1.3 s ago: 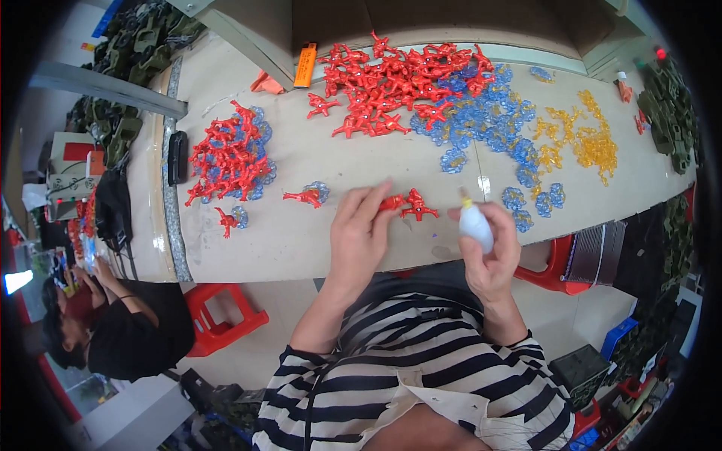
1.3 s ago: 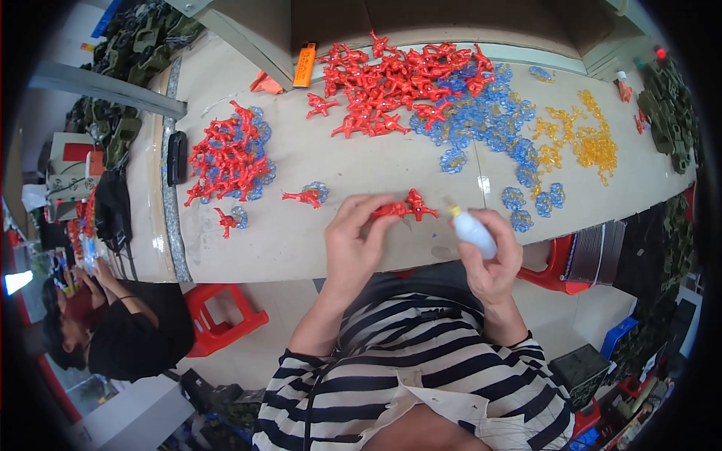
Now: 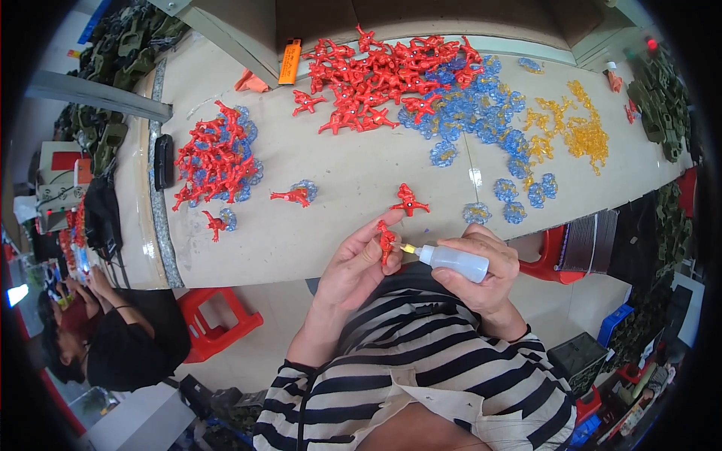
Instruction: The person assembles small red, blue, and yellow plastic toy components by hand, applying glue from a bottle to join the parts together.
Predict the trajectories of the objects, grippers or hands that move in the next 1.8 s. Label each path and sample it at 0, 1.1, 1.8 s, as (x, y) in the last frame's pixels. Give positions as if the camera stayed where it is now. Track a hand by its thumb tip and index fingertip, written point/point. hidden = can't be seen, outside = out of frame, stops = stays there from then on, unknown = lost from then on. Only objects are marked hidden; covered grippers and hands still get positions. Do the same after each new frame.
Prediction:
red plastic toy figure: (386, 241) (388, 252) (407, 265)
white glue bottle with yellow nozzle: (453, 263) (422, 191) (422, 191)
translucent blue plastic toy base: (443, 154) (455, 183) (432, 256)
left hand: (375, 242)/(395, 213) (378, 255)/(395, 241) (400, 266)/(413, 253)
right hand: (434, 271)/(445, 239) (470, 191)/(470, 176) (438, 259)/(428, 239)

